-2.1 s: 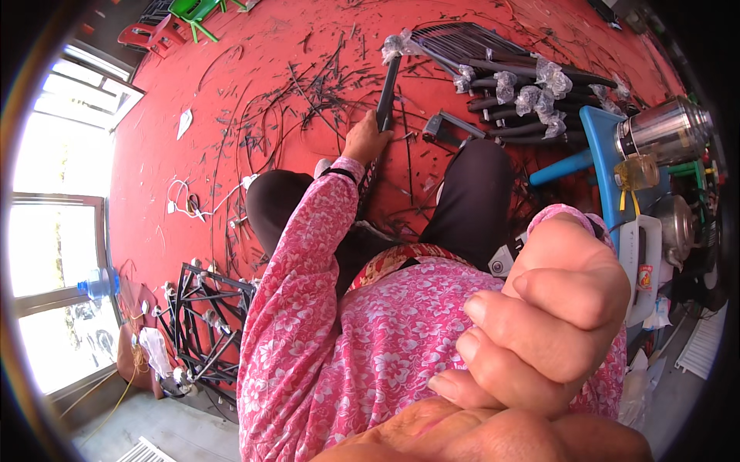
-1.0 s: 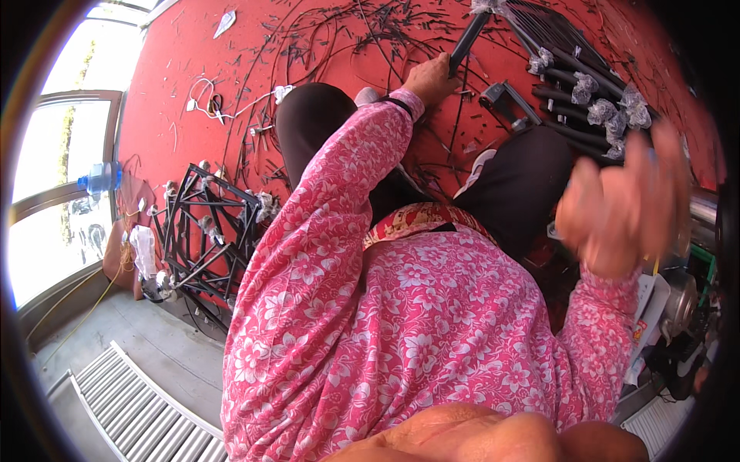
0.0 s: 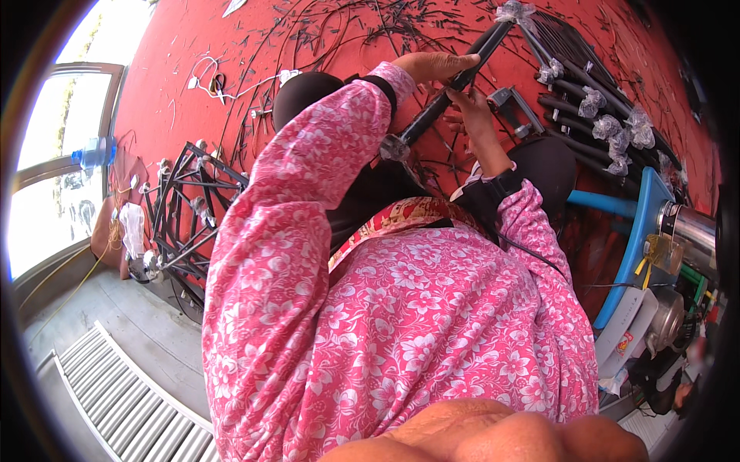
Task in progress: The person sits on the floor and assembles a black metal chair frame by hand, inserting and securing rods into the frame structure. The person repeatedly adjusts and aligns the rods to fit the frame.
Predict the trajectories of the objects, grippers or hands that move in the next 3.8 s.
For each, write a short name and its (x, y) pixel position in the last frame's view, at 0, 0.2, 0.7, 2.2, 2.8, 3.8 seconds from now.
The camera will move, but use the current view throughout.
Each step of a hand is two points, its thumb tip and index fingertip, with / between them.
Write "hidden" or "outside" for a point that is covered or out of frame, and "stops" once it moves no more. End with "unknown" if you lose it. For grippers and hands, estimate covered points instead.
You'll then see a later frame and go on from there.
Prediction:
black metal chair frame with woven strips: (451, 90) (449, 94) (456, 97) (499, 108) (485, 120) (502, 101)
long dark rattan strip: hidden hidden hidden (237, 80) (107, 172) hidden
left hand: (477, 61)/(466, 80) (469, 77)/(467, 80) (242, 71)/(255, 66) (234, 92)/(240, 93) (131, 172)/(138, 165) (336, 171)/(339, 174)
right hand: (451, 90)/(455, 91) (435, 101)/(450, 101) (458, 103)/(465, 106) (517, 143)/(537, 120) (497, 112)/(513, 94) (501, 117)/(512, 97)

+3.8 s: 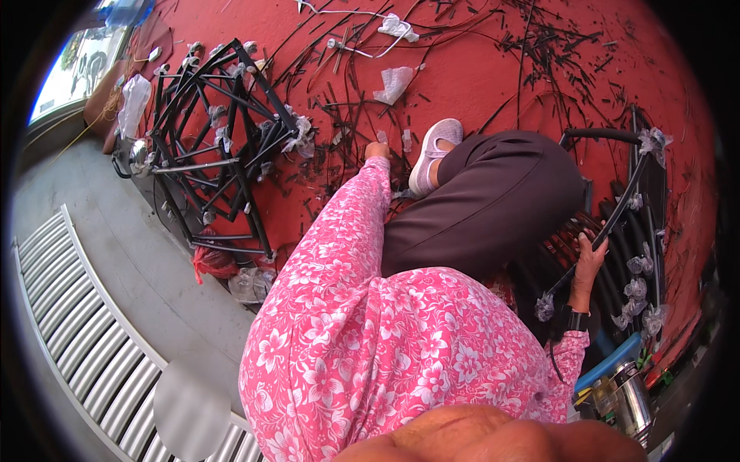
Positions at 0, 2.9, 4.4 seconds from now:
black metal chair frame with woven strips: (592, 219) (584, 293) (584, 293)

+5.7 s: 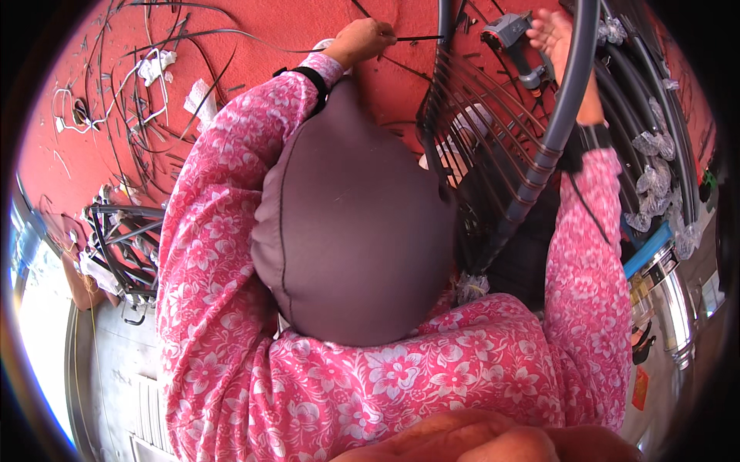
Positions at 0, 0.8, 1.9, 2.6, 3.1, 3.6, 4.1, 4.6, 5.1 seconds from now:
gray staple gun: (512, 44) (510, 46) (472, 39) (471, 42) (473, 42) (467, 43) (445, 39) (514, 23) (491, 29)
right hand: (556, 23)/(541, 23) (502, 63)/(524, 51) (496, 65)/(498, 53) (497, 64)/(498, 52) (499, 64)/(499, 52) (496, 61)/(492, 48) (484, 49)/(484, 43) (518, 49)/(533, 35) (606, 10)/outside

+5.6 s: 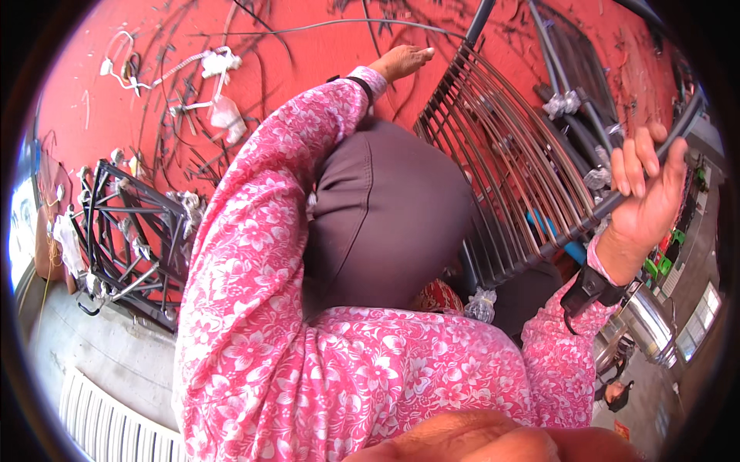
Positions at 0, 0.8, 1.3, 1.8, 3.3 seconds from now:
black metal chair frame with woven strips: (526, 162) (446, 47) (418, 122) (408, 131) (414, 134)
long dark rattan strip: (376, 22) outside (454, 81) (492, 119) (486, 118)
left hand: (427, 57)/(433, 51) (489, 47)/(492, 18) (467, 142)/(468, 113) (438, 169)/(450, 133) (477, 135)/(468, 133)
right hand: (684, 151)/(659, 132) (479, 125)/(469, 127) (473, 143)/(485, 134) (483, 135)/(481, 143) (491, 119)/(498, 116)

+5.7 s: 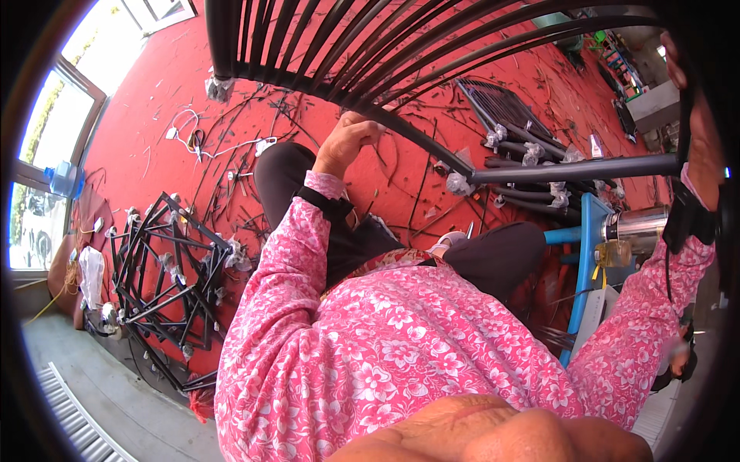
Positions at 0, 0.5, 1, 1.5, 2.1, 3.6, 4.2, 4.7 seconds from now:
black metal chair frame with woven strips: hidden (448, 86) (430, 114) (420, 180) (400, 167) (397, 176) (391, 190) (395, 187)
long dark rattan strip: (399, 102) (403, 117) (421, 142) (430, 141) (444, 141) (442, 152) (440, 171) (427, 171)
left hand: (379, 119)/(393, 111) (394, 129)/(397, 137) (419, 158)/(424, 162) (466, 146)/(451, 150) (422, 58)/(411, 57) (370, 68)/(362, 62) (410, 222)/(409, 193) (414, 209)/(424, 191)

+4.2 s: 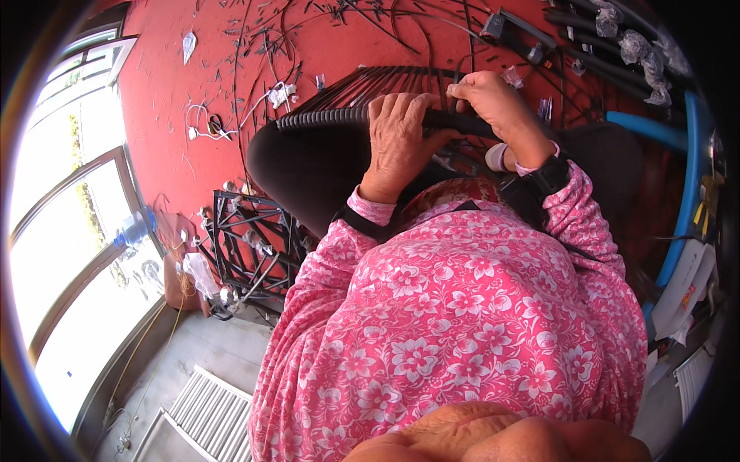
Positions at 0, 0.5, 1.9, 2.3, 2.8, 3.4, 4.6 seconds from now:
black metal chair frame with woven strips: (410, 104) (416, 96) (447, 92) (452, 93) (457, 105) stops
long dark rattan strip: (471, 52) (457, 54) (535, 70) (516, 63) (498, 58) (482, 54) (503, 120)
left hand: (451, 133)/(435, 100) (453, 115)/(457, 89) (491, 96)/(477, 74) (495, 98)/(477, 79) (497, 108)/(481, 92) (493, 110)/(472, 77) (495, 115)/(487, 90)
right hand: (448, 86)/(454, 100) (447, 70)/(455, 81) (535, 90)/(529, 95) unknown

